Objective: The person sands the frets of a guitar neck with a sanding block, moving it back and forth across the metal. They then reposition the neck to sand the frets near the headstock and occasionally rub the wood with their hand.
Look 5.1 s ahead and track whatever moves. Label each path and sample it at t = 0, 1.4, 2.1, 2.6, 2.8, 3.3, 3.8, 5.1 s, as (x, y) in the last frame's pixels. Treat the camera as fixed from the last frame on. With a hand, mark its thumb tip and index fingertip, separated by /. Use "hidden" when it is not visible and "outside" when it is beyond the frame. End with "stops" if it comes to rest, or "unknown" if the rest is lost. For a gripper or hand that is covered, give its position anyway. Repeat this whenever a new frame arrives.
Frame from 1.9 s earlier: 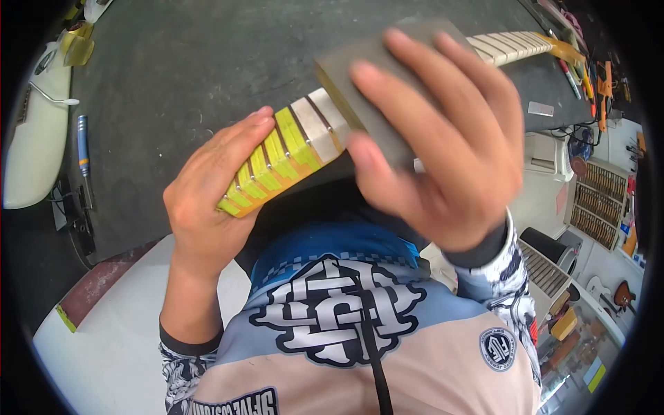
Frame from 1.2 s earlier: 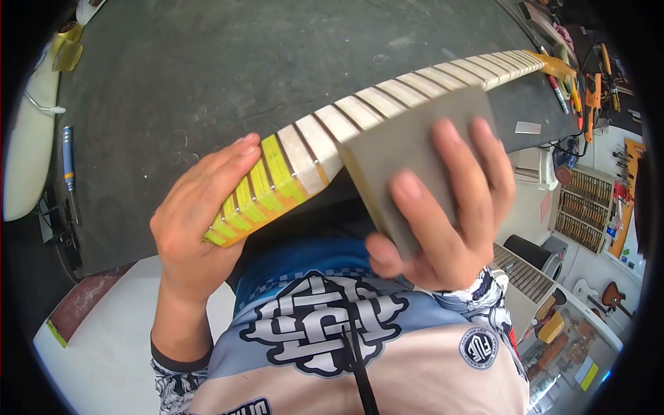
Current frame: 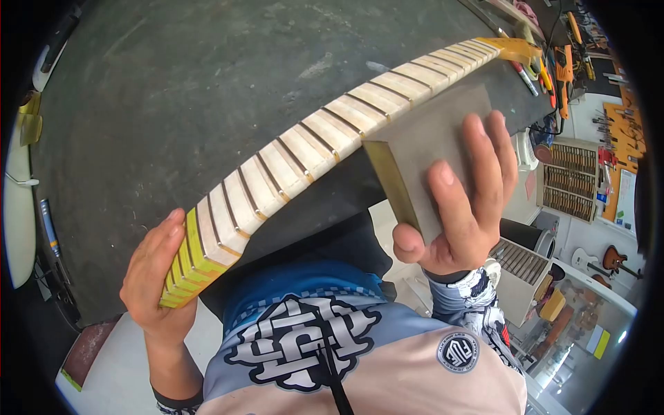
maple guitar neck: (348, 119) (313, 140) (353, 118) (319, 157) (321, 155) (319, 139) (356, 114) (339, 160)
gray sanding block: (436, 161) (370, 93) (471, 199) (398, 106) (384, 93) (408, 130) (475, 183) (473, 117)
left hand: (196, 261)/(178, 223) (200, 261)/(182, 226) (197, 265)/(177, 223) (205, 266)/(179, 229) (199, 265)/(177, 230) (196, 263)/(175, 226) (194, 263)/(177, 224) (163, 283)/(143, 258)
right hand: (388, 244)/(427, 147) (363, 132)/(369, 79) (425, 278)/(443, 214) (358, 180)/(365, 100) (365, 152)/(371, 81) (378, 179)/(386, 116) (441, 277)/(472, 196) (438, 201)/(460, 132)

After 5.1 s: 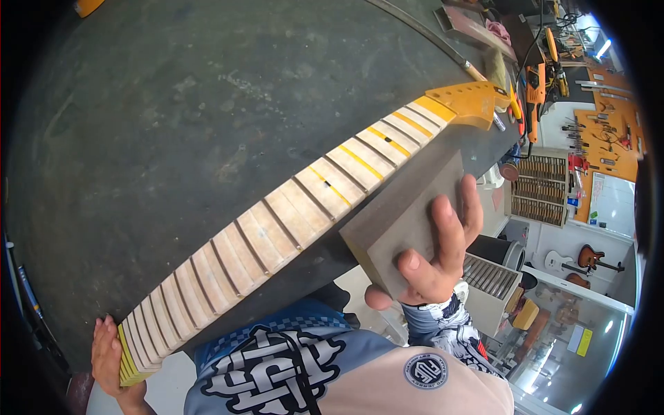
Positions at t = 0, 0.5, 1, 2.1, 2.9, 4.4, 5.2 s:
maple guitar neck: (278, 228) (267, 236) (259, 231) (253, 213) (252, 216) (252, 218) (245, 239)
gray sanding block: (407, 223) (341, 178) (319, 174) (328, 174) (337, 186) (412, 193) (411, 139)
left hand: (134, 353)/(113, 337) (136, 353)/(115, 338) (133, 352)/(113, 333) (136, 350)/(113, 327) (132, 352)/(110, 328) (129, 352)/(105, 325) (136, 365)/(112, 329)
right hand: (358, 312)/(381, 256) (307, 228)/(312, 149) (302, 232)/(316, 142) (314, 213)/(321, 145) (324, 245)/(340, 165) (369, 259)/(392, 193) (381, 190)/(398, 125)

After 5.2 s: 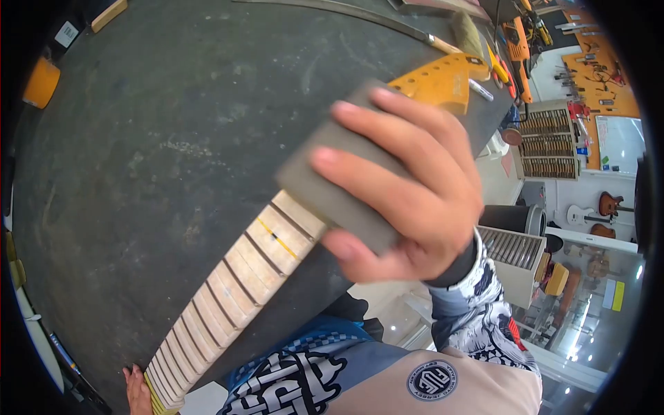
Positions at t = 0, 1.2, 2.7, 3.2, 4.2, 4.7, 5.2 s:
maple guitar neck: (244, 275) (240, 259) (247, 263) (207, 251) (218, 254) (216, 253) (228, 249)
gray sanding block: (348, 166) (318, 162) (380, 204) (333, 178) (359, 187) (358, 170) (407, 259)
left hand: (166, 402)/(140, 375) (165, 390)/(139, 375) (160, 392)/(135, 374) (164, 387)/(137, 373) (160, 386)/(134, 373) (161, 387)/(135, 373) (165, 392)/(134, 375)
right hand: (322, 235)/(329, 153) (321, 193)/(315, 128) (360, 270)/(361, 191) (324, 212)/(321, 157) (345, 231)/(356, 172) (344, 212)/(346, 149) (402, 331)/(407, 273)

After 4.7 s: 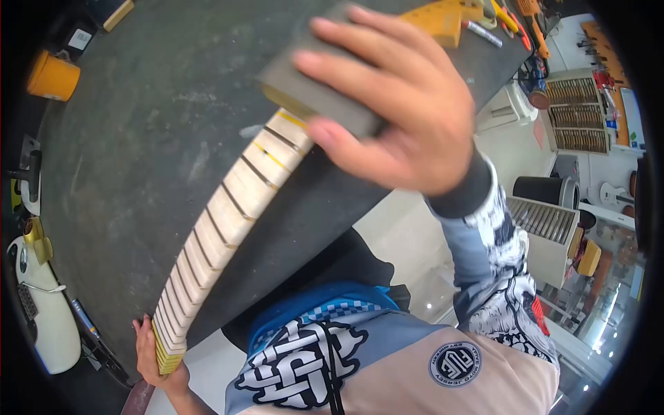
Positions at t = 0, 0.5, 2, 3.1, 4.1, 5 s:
maple guitar neck: (233, 207) (247, 204) (226, 197) (241, 193) (212, 218) (268, 177)
gray sanding block: (327, 75) (413, 190) (435, 220) (456, 272) (490, 278) (482, 287)
left hand: (171, 341)/(145, 324) (174, 346)/(144, 327) (153, 340)/(136, 327) (193, 301)/(152, 276) (372, 138)/(317, 84) (302, 221)/(248, 142)
right hand: (324, 121)/(309, 55) (412, 275)/(413, 204) (406, 267)/(430, 228) (442, 292)/(458, 266) (481, 286)/(495, 267) (477, 295)/(491, 273)

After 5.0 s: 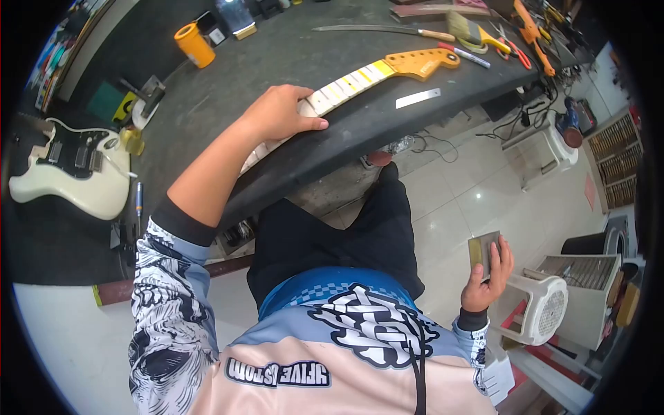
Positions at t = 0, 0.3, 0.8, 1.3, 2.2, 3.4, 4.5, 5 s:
maple guitar neck: (313, 106) (308, 100) (167, 104) (252, 86) (256, 131) (209, 163) (225, 164) (227, 159)
gray sanding block: (485, 255) (492, 273) (474, 246) (490, 256) (472, 218) (202, 144) (196, 157) (194, 151)
left hand: (324, 124)/(309, 93) (318, 117)/(302, 91) (174, 33)/(169, 37) (199, 95)/(210, 88) (254, 154)/(257, 150) (213, 185)/(195, 161) (209, 187)/(194, 175) (211, 184)/(196, 171)
right hand: (479, 263)/(493, 242) (497, 279)/(504, 261) (486, 250)/(484, 234) (504, 260)/(500, 243) (510, 217)/(482, 198) (215, 152)/(191, 115) (208, 169)/(175, 147) (203, 165)/(171, 144)

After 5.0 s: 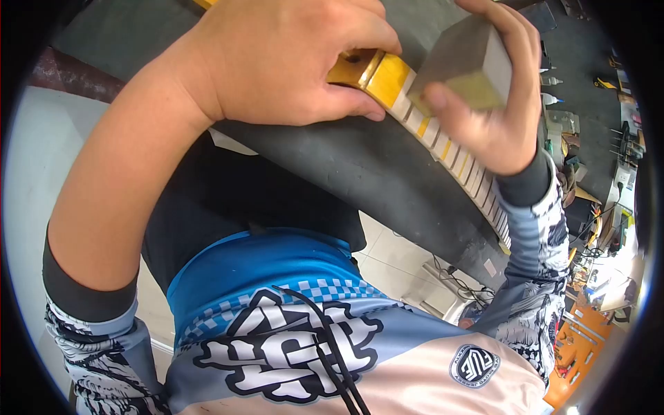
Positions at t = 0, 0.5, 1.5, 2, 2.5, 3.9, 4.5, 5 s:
maple guitar neck: (456, 161) (397, 93) (459, 158) (398, 90) (469, 150) (467, 159) (481, 143) (403, 95)
gray sanding block: (464, 67) (449, 102) (466, 68) (451, 102) (466, 37) (469, 56) (507, 53) (464, 67)
left hand: (366, 104)/(383, 51) (369, 102)/(386, 47) (367, 99)/(391, 46) (350, 104)/(400, 45) (323, 105)/(377, 39) (337, 103)/(383, 38) (346, 89)/(391, 27) (344, 91)/(383, 32)
right hand: (421, 82)/outside (415, 124)/(456, 6) (424, 115)/(475, 22) (416, 124)/(461, 29) (432, 58)/outside (423, 104)/outside (460, 81)/(509, 1) (406, 124)/outside

